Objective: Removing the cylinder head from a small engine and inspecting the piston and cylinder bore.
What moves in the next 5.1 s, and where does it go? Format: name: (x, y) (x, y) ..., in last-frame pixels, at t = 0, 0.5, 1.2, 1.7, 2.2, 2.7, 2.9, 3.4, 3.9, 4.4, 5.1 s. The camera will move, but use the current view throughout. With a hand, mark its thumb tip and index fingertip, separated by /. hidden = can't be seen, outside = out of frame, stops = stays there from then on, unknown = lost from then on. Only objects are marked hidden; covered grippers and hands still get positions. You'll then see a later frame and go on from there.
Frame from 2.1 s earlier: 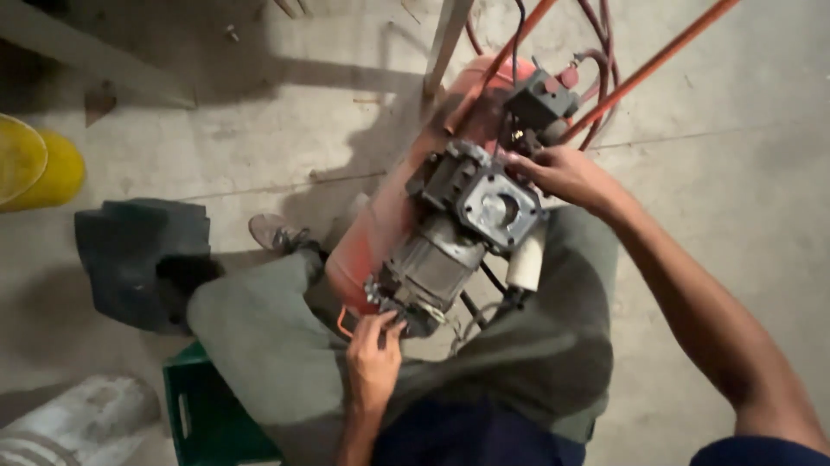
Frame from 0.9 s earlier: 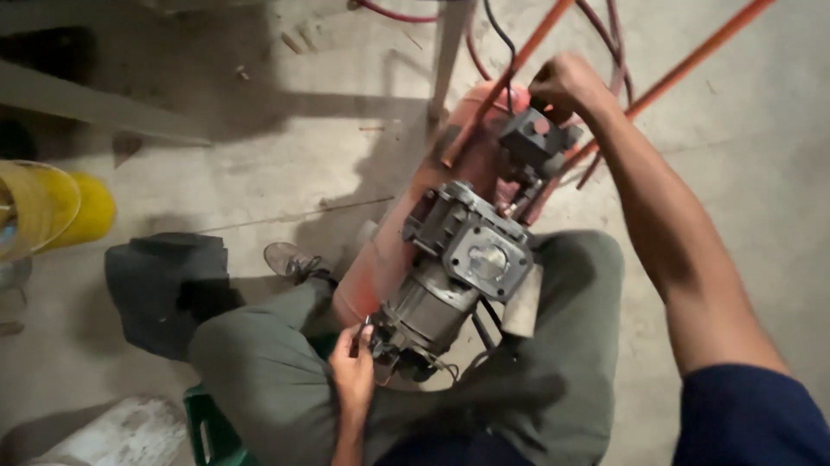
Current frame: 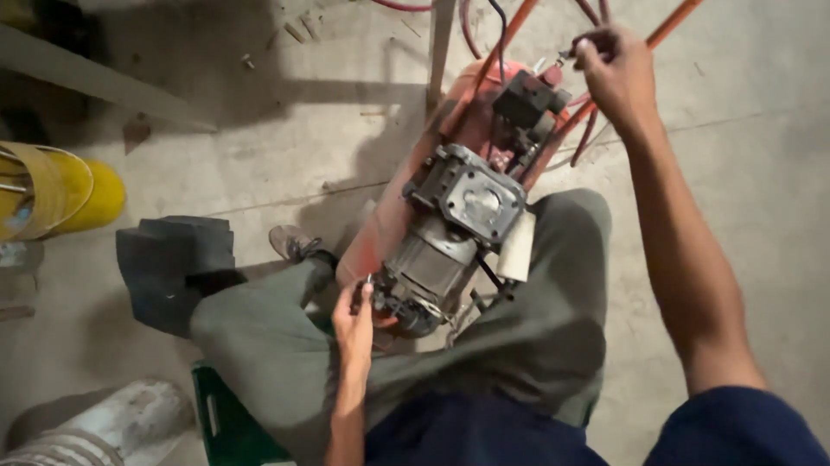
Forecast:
black motor cooling fan: (397, 306) (388, 306) (390, 297) (384, 305) (386, 276) (391, 295) (395, 280) (395, 282) (393, 278) (385, 277) (377, 275)
left hand: (367, 289)/(368, 279) (398, 325)/(392, 317) (356, 279)/(353, 270) (403, 328)/(402, 321) (362, 271)/(365, 263) (410, 328)/(411, 316) (422, 332)/(426, 318) (401, 311)/(400, 303) (393, 309)/(397, 303) (396, 305)/(396, 301) (375, 293)/(380, 285)
right hand: (585, 46)/(580, 44) (554, 155)/(549, 153) (498, 170)/(509, 158) (487, 143)/(497, 150) (480, 139)/(488, 141) (477, 127)/(500, 136) (481, 126)/(496, 141) (486, 108)/(505, 148) (456, 98)/(503, 80) (430, 101)/(477, 92) (426, 113)/(462, 111)

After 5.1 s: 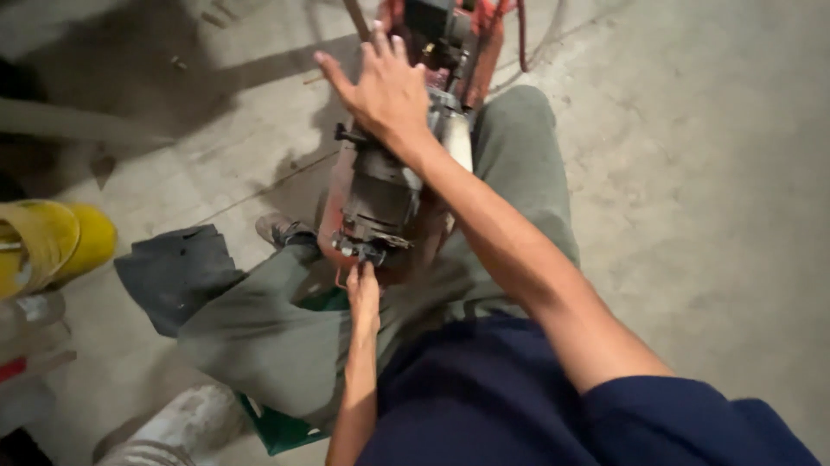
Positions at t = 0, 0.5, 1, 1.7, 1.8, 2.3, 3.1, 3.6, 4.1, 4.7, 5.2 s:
left hand: (366, 266)/(371, 259) (352, 266)/(369, 257) (349, 258)/(392, 267) (341, 245)/(343, 241) (364, 262)/(362, 250) (283, 273)/(297, 245) (344, 266)/(365, 282) (334, 259)/(334, 237) (359, 262)/(332, 238) (306, 272)/(356, 264) (328, 261)/(363, 258)
right hand: (319, 62)/(368, 54) (314, 79)/(363, 69) (316, 62)/(362, 71) (322, 67)/(370, 83) (322, 68)/(370, 82) (320, 71)/(363, 81) (317, 82)/(360, 73) (330, 81)/(366, 80) (330, 84)/(368, 83) (335, 85)/(368, 82) (338, 89)/(376, 95)

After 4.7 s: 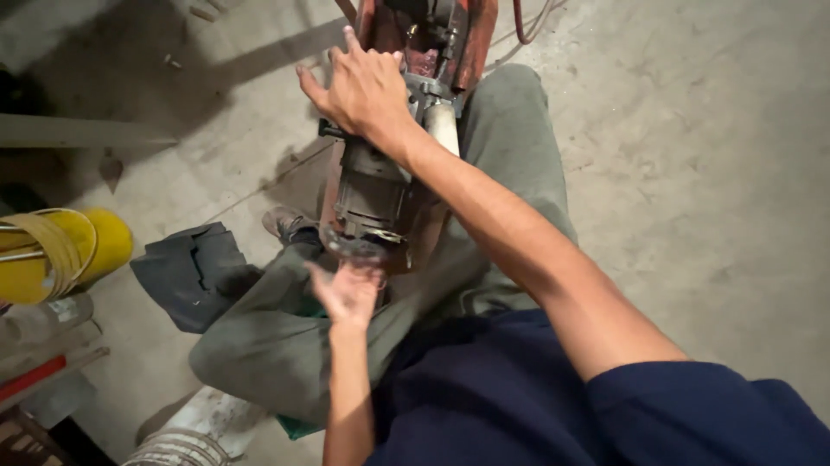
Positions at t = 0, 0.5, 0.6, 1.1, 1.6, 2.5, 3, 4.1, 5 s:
black motor cooling fan: (354, 247) (366, 248) (369, 242) (367, 233) (369, 243) (366, 251) (367, 251) (355, 247) (368, 251)
left hand: (304, 266)/(353, 255) (326, 253)/(363, 246) (342, 249)/(373, 250) (349, 246)/(397, 245) (339, 262)/(394, 262) (340, 246)/(328, 236) (376, 260)/(349, 240) (388, 297)/(327, 274) (372, 265)/(353, 256)
right hand: (303, 73)/(341, 64) (307, 77)/(351, 78) (307, 74)/(349, 71) (300, 87)/(327, 72) (312, 89)/(332, 65) (320, 92)/(344, 69) (312, 92)/(335, 71) (312, 94)/(333, 74) (313, 89)/(331, 61)

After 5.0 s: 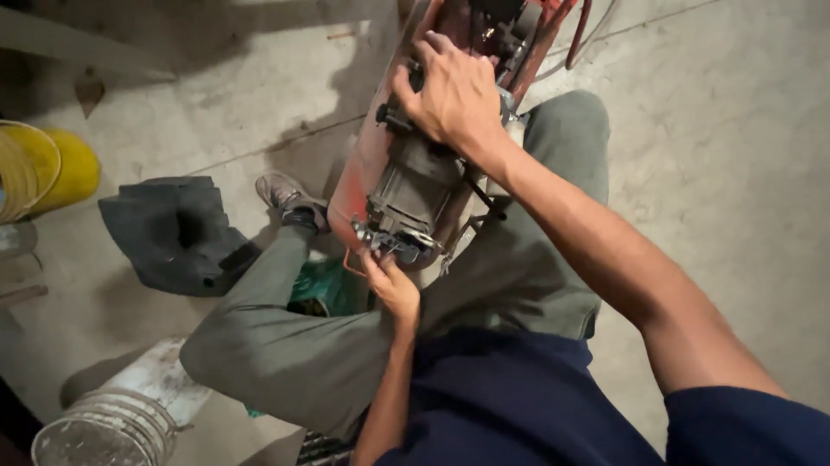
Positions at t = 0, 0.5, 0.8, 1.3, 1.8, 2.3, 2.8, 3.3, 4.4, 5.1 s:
left hand: (389, 259)/(369, 246) (366, 246)/(382, 252) (354, 276)/(366, 288) (405, 255)/(359, 228) (362, 244)/(384, 246) (370, 242)/(402, 248) (344, 249)/(384, 248) (399, 262)/(370, 243) (389, 245)/(374, 235) (355, 216)/(389, 231)
right hand: (400, 71)/(422, 44) (397, 75)/(420, 45) (397, 72)/(419, 38) (396, 76)/(418, 47) (393, 80)/(416, 53) (390, 82)/(413, 57) (389, 78)/(412, 46) (388, 83)/(412, 54) (399, 81)/(415, 69) (400, 82)/(416, 71)

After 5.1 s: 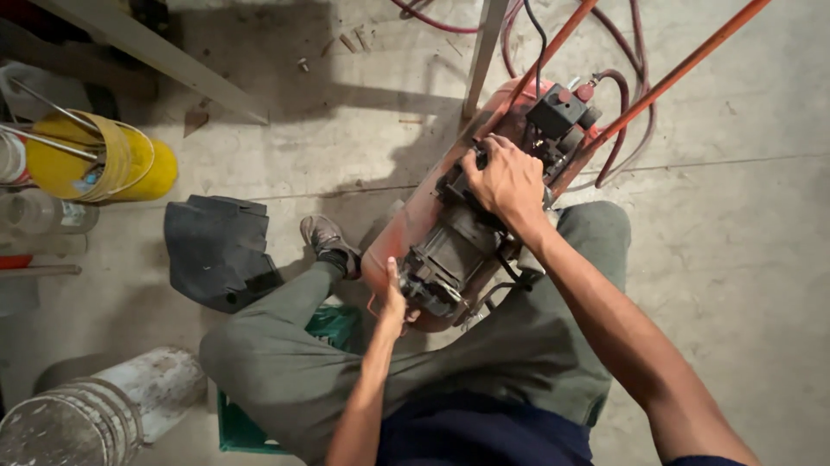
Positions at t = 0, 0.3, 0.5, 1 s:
left hand: (393, 260)/(415, 284) (387, 281)/(410, 313) (385, 284)/(411, 311) (399, 284)/(411, 290)

